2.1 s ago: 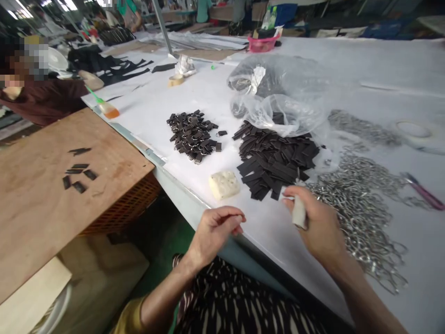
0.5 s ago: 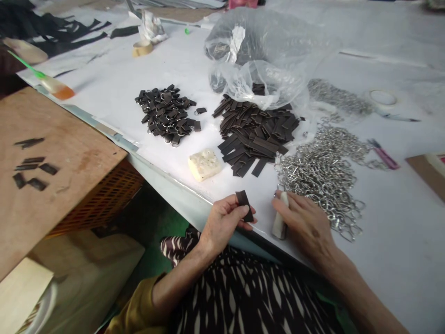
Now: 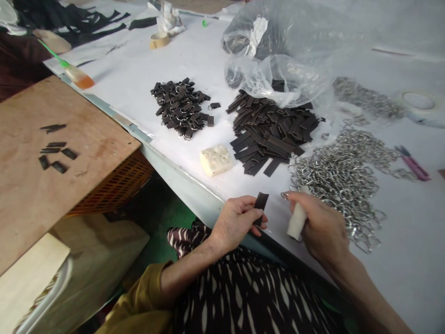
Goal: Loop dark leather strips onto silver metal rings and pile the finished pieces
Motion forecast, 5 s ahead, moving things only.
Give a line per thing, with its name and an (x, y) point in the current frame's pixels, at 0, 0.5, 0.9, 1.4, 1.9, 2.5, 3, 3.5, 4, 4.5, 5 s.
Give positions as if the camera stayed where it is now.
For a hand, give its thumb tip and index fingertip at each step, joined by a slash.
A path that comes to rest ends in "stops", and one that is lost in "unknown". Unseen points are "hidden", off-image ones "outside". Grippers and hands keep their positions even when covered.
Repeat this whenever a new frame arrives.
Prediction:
white-handled needle tool: (298, 216) (274, 216) (282, 217) (287, 218) (277, 228) (277, 225) (275, 205) (275, 205) (272, 205) (268, 205) (262, 205)
dark leather strip: (259, 209) (258, 210) (259, 209) (257, 203) (250, 199) (249, 197) (250, 195) (250, 195) (247, 196) (242, 196) (239, 194)
silver metal ring: (284, 196) (263, 200) (261, 193) (257, 191) (248, 197) (250, 204) hidden hidden hidden hidden hidden
left hand: (265, 212)/(269, 212) (257, 216)/(266, 220) (262, 212)/(261, 190) (260, 207)/(257, 190) (254, 203)/(256, 195) (251, 197)/(249, 203) (255, 202)/(259, 202) (252, 201)/(259, 203) (251, 205)/(257, 199) (246, 202)/(245, 202) (241, 199)/(241, 203)
right hand: (297, 205)/(285, 199) (271, 206)/(264, 204) (269, 204)/(266, 199) (271, 206)/(268, 201) (266, 216)/(259, 214) (258, 213)/(257, 210) (255, 197)/(261, 193) (253, 197)/(260, 192) (251, 200)/(257, 195) (244, 199)/(252, 195) (239, 196)/(248, 194)

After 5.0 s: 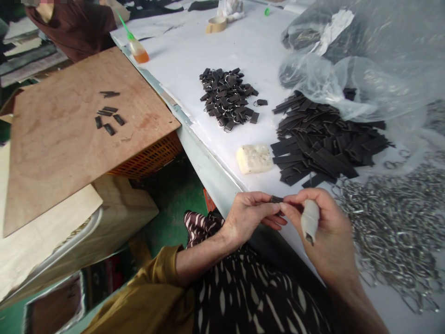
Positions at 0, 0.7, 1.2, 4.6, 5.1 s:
white-handled needle tool: (310, 219) (358, 207) (311, 168) hidden hidden
dark leather strip: (276, 199) (259, 191) (248, 180) (253, 188) (244, 134)
silver metal ring: hidden (261, 201) (250, 189) (253, 198) hidden
left hand: (287, 206)/(281, 210) (266, 191)/(265, 197) (254, 180)/(254, 187) (257, 189)/(255, 196) (247, 134)/(244, 135)
right hand: (283, 203)/(292, 203) (317, 190)/(311, 189) (280, 157)/(284, 163) unknown

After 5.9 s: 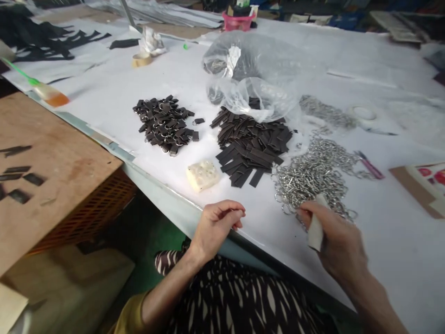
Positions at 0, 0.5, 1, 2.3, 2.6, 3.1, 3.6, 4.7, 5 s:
white-handled needle tool: (317, 225) (288, 212) (288, 211) (324, 221) (326, 220) (289, 219) (285, 224) (275, 237) (276, 224)
dark leather strip: (257, 177) hidden hidden (270, 192) (267, 187) (262, 214) (256, 212) (242, 209) (244, 208)
silver metal ring: hidden hidden hidden (292, 209) (293, 205) (269, 200) (260, 203) (245, 214) hidden
left hand: (243, 212)/(247, 215) (251, 177)/(256, 176) (253, 179)/(257, 177) (265, 198)/(261, 198) (254, 194)/(258, 195) (266, 219)/(270, 219) (261, 219)/(259, 196) (246, 208)/(242, 212) (246, 208)/(252, 214)
right hand: (301, 216)/(299, 208) (291, 210)/(280, 202) (292, 209)/(280, 202) (296, 207)/(302, 203) (298, 206)/(305, 201) (278, 210)/(273, 204) (273, 216)/(266, 210) (255, 224)/(250, 217) (252, 215)/(259, 203)

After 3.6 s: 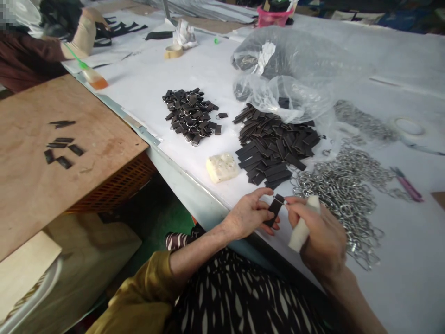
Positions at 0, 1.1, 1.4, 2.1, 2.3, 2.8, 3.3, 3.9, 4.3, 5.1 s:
white-handled needle tool: (304, 225) (293, 235) (295, 223) (299, 219) (297, 219) (297, 219) (294, 217) (292, 218) (308, 215) (284, 196)
dark leather strip: (274, 210) (261, 204) (263, 203) (265, 203) (265, 203) (263, 205) (261, 206) (258, 204) (246, 202) (225, 197)
silver metal ring: (280, 201) (263, 209) hidden hidden hidden hidden hidden hidden (249, 212) hidden
left hand: (279, 216)/(278, 195) (265, 203)/(260, 207) (265, 203)/(270, 210) (270, 210)/(275, 211) (269, 209)/(274, 212) (268, 211)/(271, 208) (269, 211)/(268, 212) (266, 209)/(262, 210) (254, 202)/(254, 207) (233, 195)/(235, 200)
right hand: (292, 216)/(285, 208) (271, 220)/(268, 212) (270, 211)/(279, 201) (271, 207)/(279, 200) (271, 207)/(280, 201) (270, 208)/(279, 204) (268, 208)/(275, 205) (266, 208)/(273, 205) (280, 202)/(279, 195) (258, 189)/(257, 183)

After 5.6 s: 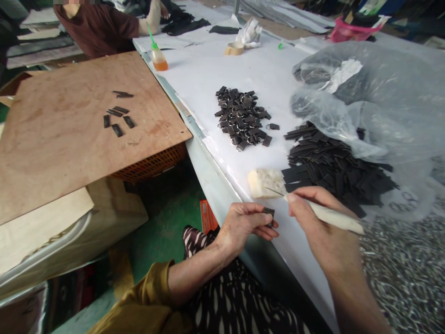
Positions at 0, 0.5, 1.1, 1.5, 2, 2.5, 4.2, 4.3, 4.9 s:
white-handled needle tool: (321, 212) (304, 201) (377, 243) (384, 261) (372, 257) (394, 262) hidden (395, 283) outside
dark leather strip: (268, 214) (266, 212) (271, 216) (283, 223) (282, 223) (279, 221) (277, 169) (276, 140) hidden
silver metal ring: hidden hidden (273, 227) (285, 235) (284, 234) (280, 232) hidden hidden hidden
left hand: (277, 217)/(276, 222) (273, 214)/(270, 216) (278, 218)/(276, 224) (290, 227)/(286, 233) (289, 225)/(286, 233) (285, 223)/(281, 230) (283, 172)/(280, 167) (274, 148)/(271, 138) (318, 240)/(325, 241)
right hand: (291, 195)/(294, 200) (279, 189)/(281, 196) (335, 222)/(333, 226) (335, 234)/(337, 239) (324, 233)/(326, 241) (350, 240)/(354, 246) unknown

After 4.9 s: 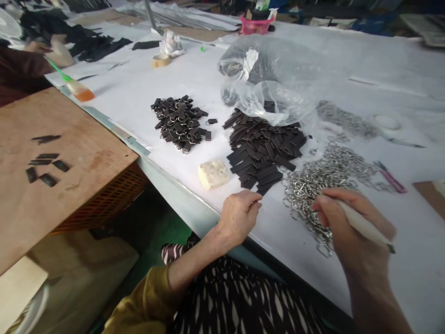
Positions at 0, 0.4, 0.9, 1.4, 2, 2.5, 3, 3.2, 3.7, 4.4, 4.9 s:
white-handled needle tool: (358, 221) (305, 225) (288, 216) (285, 213) (326, 220) (321, 208) (313, 208) (312, 211) (312, 212) (274, 238) (285, 238)
dark leather strip: hidden hidden hidden hidden (261, 191) (269, 191) (265, 201) (267, 205) (266, 211) (256, 205) (250, 204)
silver metal ring: hidden hidden hidden hidden (298, 199) (281, 190) (275, 197) (275, 203) (268, 207) (256, 202) (253, 211)
left hand: (259, 204)/(266, 202) (266, 189)/(270, 181) (271, 194)/(275, 186) (271, 192)/(274, 185) (264, 184)/(267, 182) (264, 191)/(269, 190) (262, 203)/(269, 202) (260, 205)/(269, 205) (266, 215)/(271, 196) (259, 209)/(258, 198) (252, 204)/(248, 204)
right hand: (320, 198)/(321, 191) (299, 215)/(291, 207) (292, 210)/(283, 208) (291, 207)/(282, 208) (301, 205)/(303, 202) (292, 195)/(296, 193) (284, 197)/(287, 195) (282, 201)/(284, 200) (280, 205)/(284, 203) (267, 222)/(259, 225) (261, 219)/(262, 218)

